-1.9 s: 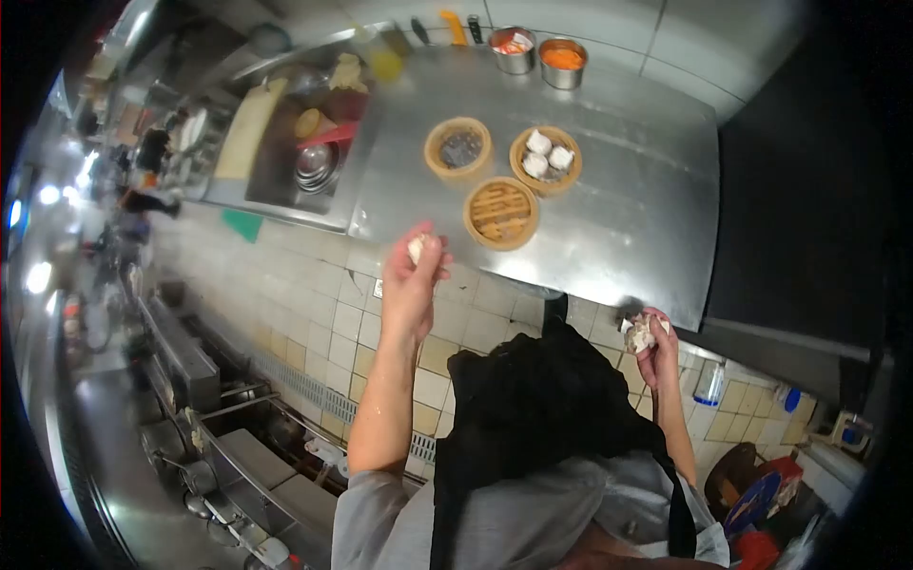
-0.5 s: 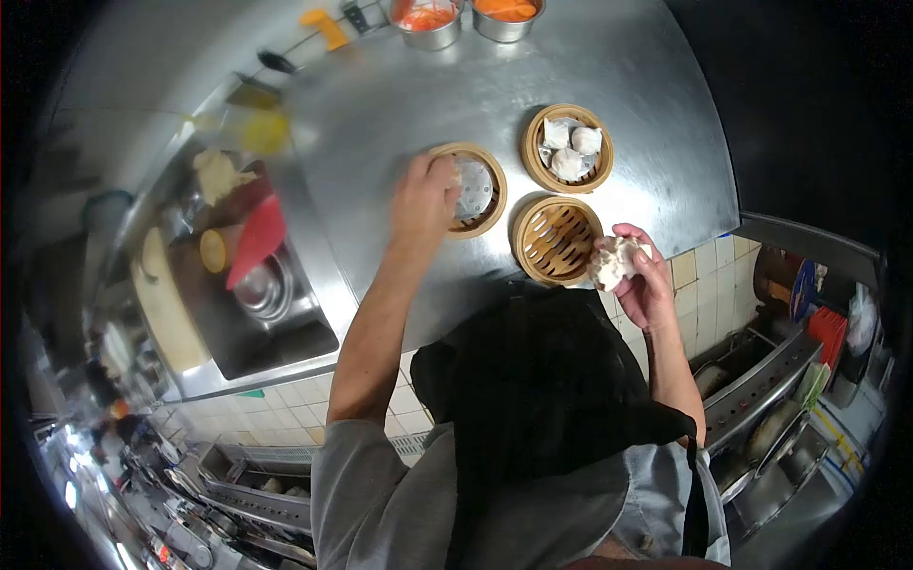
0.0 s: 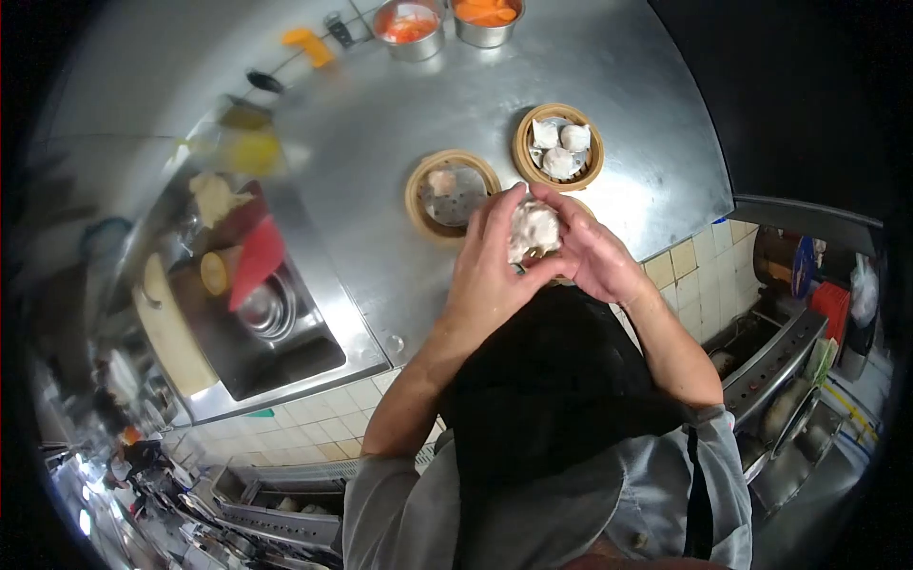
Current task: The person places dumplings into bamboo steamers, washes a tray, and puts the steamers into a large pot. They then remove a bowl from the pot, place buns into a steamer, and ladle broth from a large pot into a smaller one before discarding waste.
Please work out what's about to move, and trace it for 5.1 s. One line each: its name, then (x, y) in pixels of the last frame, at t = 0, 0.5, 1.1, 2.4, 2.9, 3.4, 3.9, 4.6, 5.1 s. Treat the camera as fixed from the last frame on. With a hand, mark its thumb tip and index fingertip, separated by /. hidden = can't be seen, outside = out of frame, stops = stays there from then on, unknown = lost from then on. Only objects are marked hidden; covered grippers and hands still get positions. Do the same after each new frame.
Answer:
pink meat dumpling: hidden hidden hidden (438, 310) (390, 267) (393, 275) (409, 258) (430, 250) (434, 259)
clump of pink meat dumplings: (532, 231) (503, 237) (480, 260) (476, 310) (495, 303) (508, 283) (509, 276) (515, 269) (517, 265)
left hand: (549, 257)/(517, 190) (496, 242)/(482, 197) (470, 285)/(462, 232) (459, 324)/(457, 304) (401, 271)/(396, 258) (398, 285)/(368, 261) (413, 270)/(400, 246) (428, 275)/(419, 248) (448, 274)/(426, 244)
right hand: (579, 215)/(533, 188) (524, 228)/(493, 202) (507, 278)/(480, 228) (487, 329)/(466, 302) (504, 319)/(479, 295) (507, 301)/(488, 275) (510, 294)/(494, 266) (512, 283)/(500, 257) (514, 280)/(503, 254)

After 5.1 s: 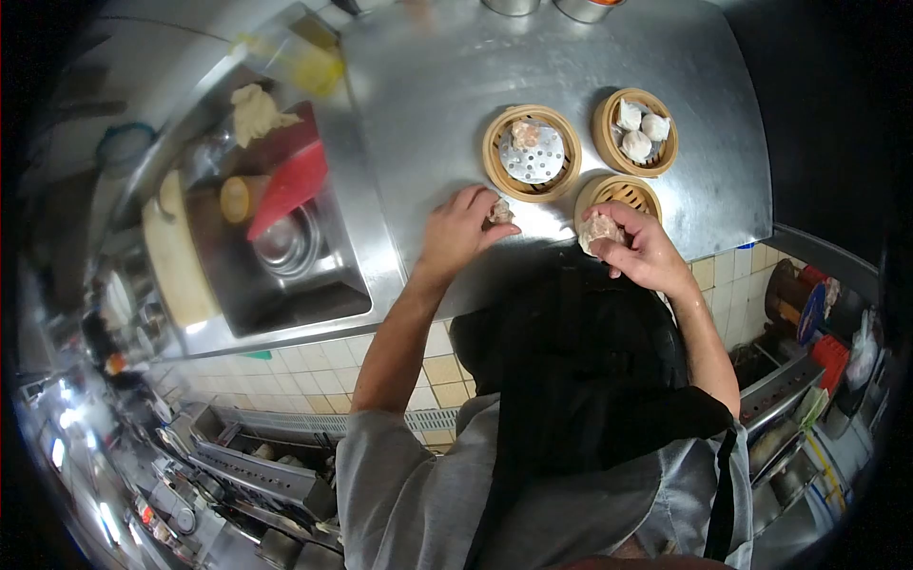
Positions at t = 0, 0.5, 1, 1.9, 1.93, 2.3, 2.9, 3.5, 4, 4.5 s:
pink meat dumpling: (499, 212) (487, 210) (561, 142) (550, 137) stops
pink meat dumpling: hidden hidden hidden hidden hidden (559, 206) (544, 220) (546, 233) (539, 242) (511, 228)
clump of pink meat dumplings: (599, 232) (603, 230) (622, 226) (606, 205) (601, 205) (585, 209) (575, 226) (581, 234) (581, 238) (593, 217)
left hand: (513, 230)/(496, 194) (500, 214)/(489, 193) (565, 153)/(570, 103) (586, 183)/(578, 153) (584, 186)/(579, 159) (574, 215)/(567, 178) (557, 237)/(559, 205) (559, 246)/(559, 217) (537, 246)/(555, 219) (511, 229)/(518, 197)
right hand: (595, 246)/(585, 218) (598, 244)/(588, 215) (623, 239)/(612, 212) (601, 227)/(599, 173) (600, 229)/(597, 173) (592, 239)/(590, 186) (584, 247)/(574, 208) (586, 251)/(576, 223) (587, 245)/(571, 225) (605, 219)/(585, 190)

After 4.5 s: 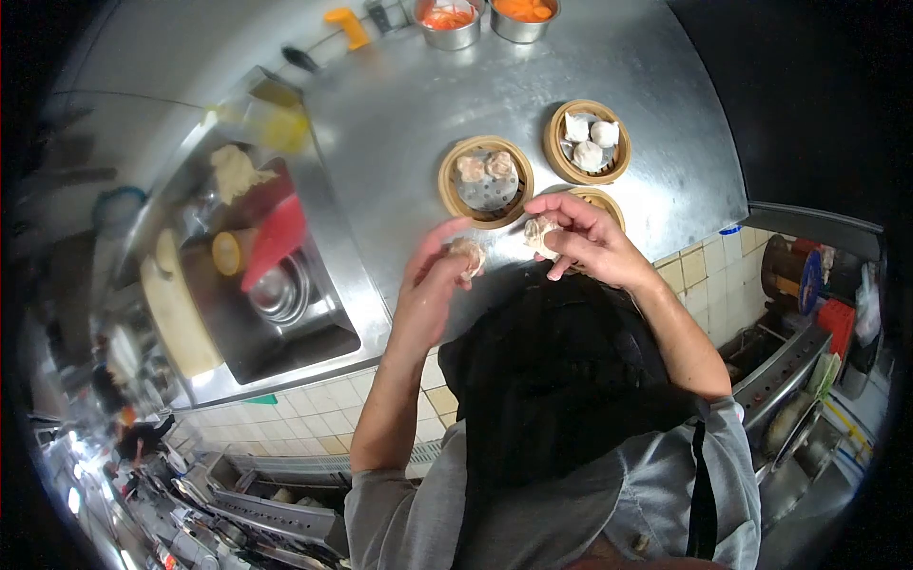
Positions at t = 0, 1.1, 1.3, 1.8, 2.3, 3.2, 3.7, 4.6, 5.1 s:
pink meat dumpling: (466, 258) (480, 253) (481, 253) (475, 202) stops
clump of pink meat dumplings: (541, 235) (513, 248) (514, 250) (507, 195) stops
left hand: (462, 260)/(467, 229) (494, 251)/(494, 231) (496, 251)/(496, 229) (477, 214)/(469, 183) (479, 208)/(471, 185) (449, 279)/(440, 260) (221, 290)/(234, 288) (180, 271)/(189, 254) (183, 294)/(185, 278)
right hand: (549, 236)/(527, 212) (512, 276)/(499, 224) (510, 275)/(502, 228) (509, 205)/(510, 182) (506, 209)/(510, 181) (585, 221)/(577, 197) (501, 240)/(494, 214) (198, 262)/(209, 249) (183, 268)/(195, 266)

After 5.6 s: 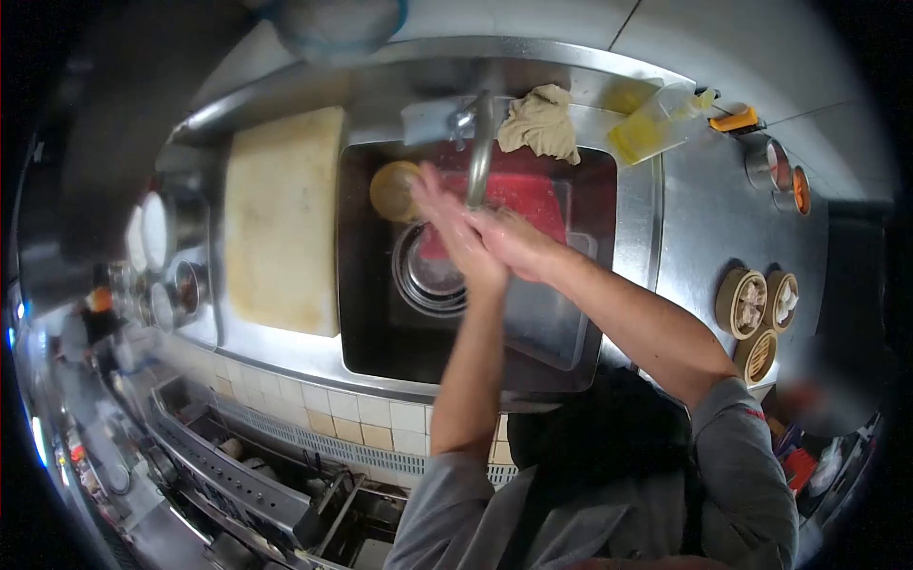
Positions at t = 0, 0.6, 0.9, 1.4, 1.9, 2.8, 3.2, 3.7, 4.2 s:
bamboo steamer for pink dumplings: (743, 304) (743, 304) (743, 304) (743, 304) (743, 304) (746, 305) (777, 324) (752, 503) outside
bamboo steamer with white dumplings: (782, 301) (782, 301) (782, 301) (782, 301) (781, 302) (805, 340) (761, 451) (650, 558) outside
curved steel faucet: (482, 145) (410, 163) (488, 152) (488, 152) (488, 152) (488, 152) hidden hidden hidden
left hand: (466, 200)/(424, 173) (457, 153)/(453, 146) (469, 184)/(458, 180) (650, 320)/(655, 296) (717, 387)/(725, 372) (734, 326)/(743, 308) (765, 339)/(778, 328) (749, 503)/(757, 508) outside
right hand: (452, 200)/(444, 201) (652, 337)/(644, 309) (700, 392)/(701, 371) (774, 408)/(773, 402) (797, 324)/(789, 321) (811, 362)/(806, 363) (759, 473)/(754, 473) outside outside

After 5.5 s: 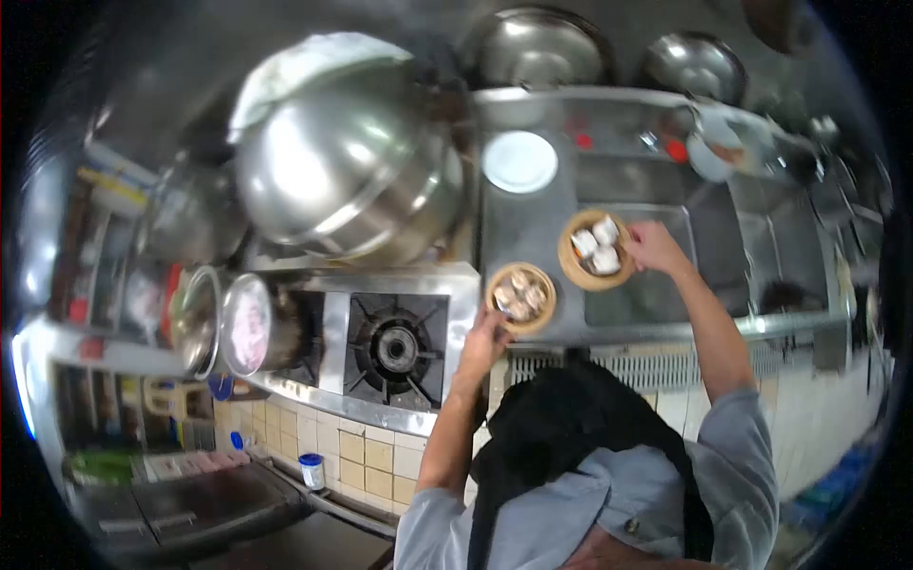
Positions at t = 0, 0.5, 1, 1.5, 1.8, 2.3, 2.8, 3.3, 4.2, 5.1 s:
bamboo steamer with white dumplings: (598, 248) (593, 252) (614, 253) (604, 222) (586, 235) (597, 235) (546, 232) stops
domed steel pot lid: (335, 154) (335, 154) (268, 140) (276, 408) (383, 416) (393, 361) stops
white towel: (307, 68) (311, 72) (211, 70) (247, 391) (357, 389) (381, 342) (374, 346) stops
metal tongs: hidden hidden hidden hidden hidden hidden hidden hidden (695, 208) (356, 126)
left hand: (513, 336)/(503, 314) (261, 45)/(237, 40) (159, 99)/(154, 99) (195, 443)/(183, 417) (324, 420)/(309, 412) (356, 367)/(345, 350) (361, 371)/(333, 353) (418, 325)/(401, 308) (661, 221)/(639, 155) (311, 371)/(286, 345)
right hand: (626, 241)/(628, 247) (620, 238)/(620, 236) (644, 244)/(636, 241) (635, 200)/(621, 198) (615, 212)/(603, 212) (625, 219)/(625, 219) (571, 224)/(574, 227) (723, 246)/(734, 231) (751, 213)/(744, 193) (376, 113)/(382, 100)

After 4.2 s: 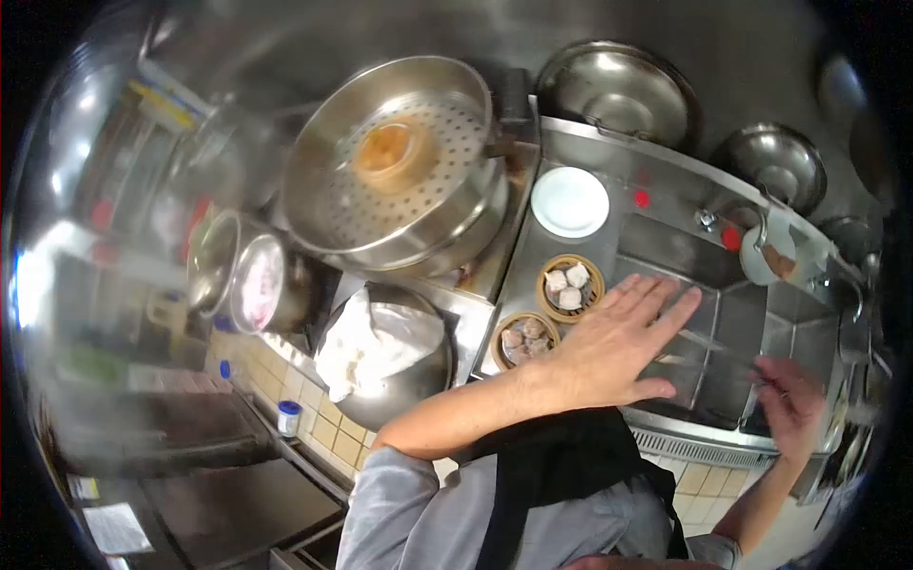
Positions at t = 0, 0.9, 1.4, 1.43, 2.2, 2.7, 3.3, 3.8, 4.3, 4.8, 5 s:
metal tongs: (720, 352) (399, 156) (418, 135) (417, 135) (403, 177) (404, 183) (415, 181) (455, 80) (720, 186) (603, 209) (586, 208)
bamboo steamer with bowl of orange food: (392, 154) (392, 154) (390, 153) (390, 153) (394, 172) (398, 173) (400, 173) (413, 80) (659, 139) (583, 188) (570, 193)
left hand: (677, 376)/(688, 302) (305, 378)/(287, 347) (317, 388)/(302, 365) (317, 388)/(302, 366) (322, 388)/(307, 367) (321, 394)/(307, 374) (319, 402)/(300, 381) (338, 423)/(334, 386) (365, 426)/(369, 381) (404, 433)/(406, 396) (421, 420)/(421, 393)
right hand: (769, 382)/(773, 359) (422, 153)/(433, 136) (444, 127)/(443, 114) (445, 127)/(442, 114) (424, 172)/(441, 156) (422, 180)/(439, 161) (437, 171)/(449, 156) (481, 72)/(511, 58) (753, 192)/(764, 184) (624, 215)/(636, 210) (606, 216)/(615, 213)

